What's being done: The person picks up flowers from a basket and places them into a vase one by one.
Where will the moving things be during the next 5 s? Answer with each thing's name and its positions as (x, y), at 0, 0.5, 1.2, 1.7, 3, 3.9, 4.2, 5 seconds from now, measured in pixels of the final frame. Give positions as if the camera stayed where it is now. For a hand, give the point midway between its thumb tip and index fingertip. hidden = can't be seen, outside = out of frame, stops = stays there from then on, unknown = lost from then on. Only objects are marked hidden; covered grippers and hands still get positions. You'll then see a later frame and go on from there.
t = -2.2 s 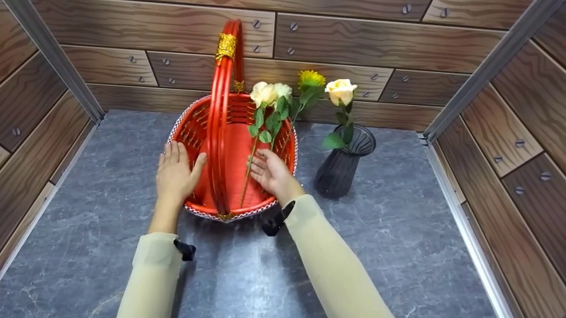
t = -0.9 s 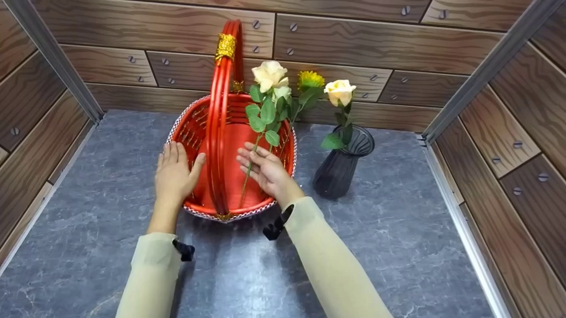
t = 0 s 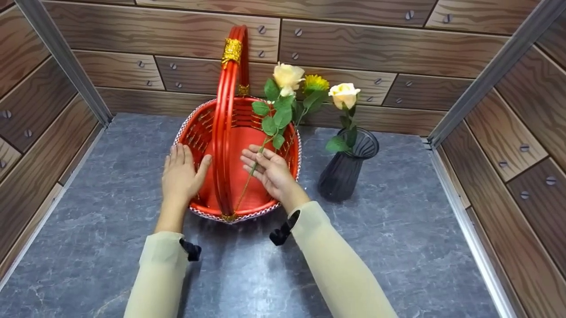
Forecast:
peach rose with long leafy stem: (275, 127) (284, 125) (299, 108) (310, 100) (348, 86) (391, 84) (411, 79) (443, 71)
right hand: (262, 155) (270, 154) (282, 138) (292, 133) (329, 124) (365, 115) (379, 111) (404, 99)

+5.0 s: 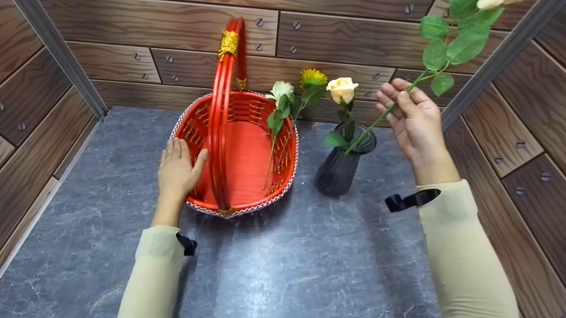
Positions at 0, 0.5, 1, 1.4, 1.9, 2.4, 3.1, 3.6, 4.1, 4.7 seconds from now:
peach rose with long leafy stem: (441, 65) (453, 63) (442, 69) (430, 68) (419, 75) (399, 83) (387, 91) (366, 105) stops
right hand: (402, 93) (410, 91) (402, 97) (395, 97) (389, 104) (375, 114) (369, 127) (379, 129) (380, 131) (347, 136)

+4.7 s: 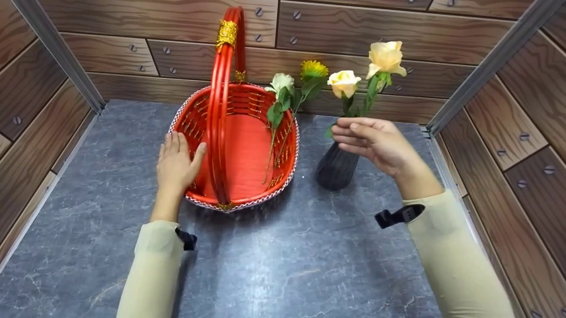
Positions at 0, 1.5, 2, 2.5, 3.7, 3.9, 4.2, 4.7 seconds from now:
right hand: (349, 129) (297, 137) (290, 138) (287, 140) (283, 142) (279, 143) stops

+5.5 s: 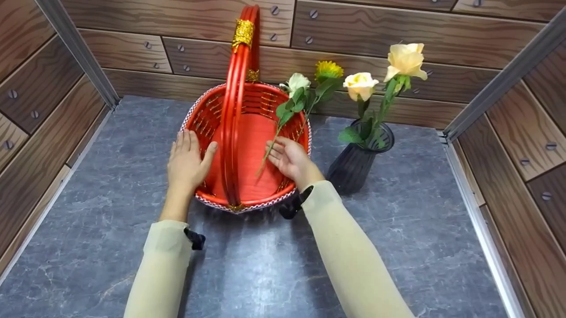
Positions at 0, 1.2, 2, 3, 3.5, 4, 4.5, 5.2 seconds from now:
white rose with leafy stem: (286, 116) (286, 112) (282, 108) (291, 101) (304, 93) (316, 84) (331, 80) (359, 82)
right hand: (285, 143) (279, 138) (277, 138) (285, 136) (296, 133) (307, 127) (320, 127) (343, 128)

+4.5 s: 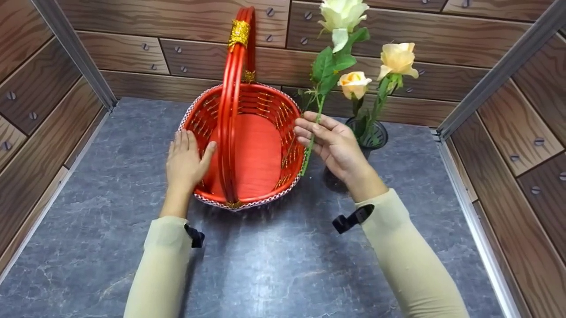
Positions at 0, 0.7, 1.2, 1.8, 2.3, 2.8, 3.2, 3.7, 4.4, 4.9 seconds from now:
white rose with leafy stem: (325, 79) (352, 80) (371, 80) (395, 81) (423, 81) (433, 73) (438, 70) (435, 74) (432, 76) (441, 89)
right hand: (315, 125) (338, 126) (353, 125) (375, 122) (395, 117) (403, 113) (407, 107) (403, 109) (398, 114) (400, 117)

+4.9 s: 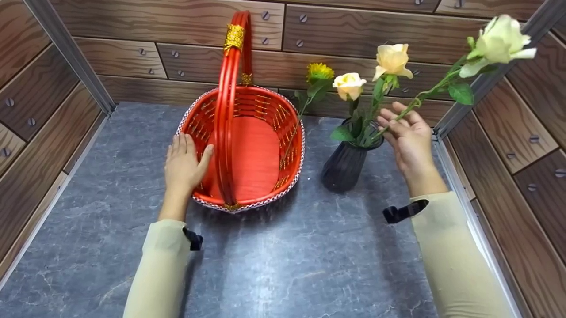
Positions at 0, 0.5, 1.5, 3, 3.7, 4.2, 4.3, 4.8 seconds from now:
white rose with leafy stem: (435, 89) (433, 93) (418, 91) (412, 96) (387, 120) stops
right hand: (395, 117) (397, 113) (387, 119) (391, 129) (384, 134) (356, 131) (351, 129) (325, 134)

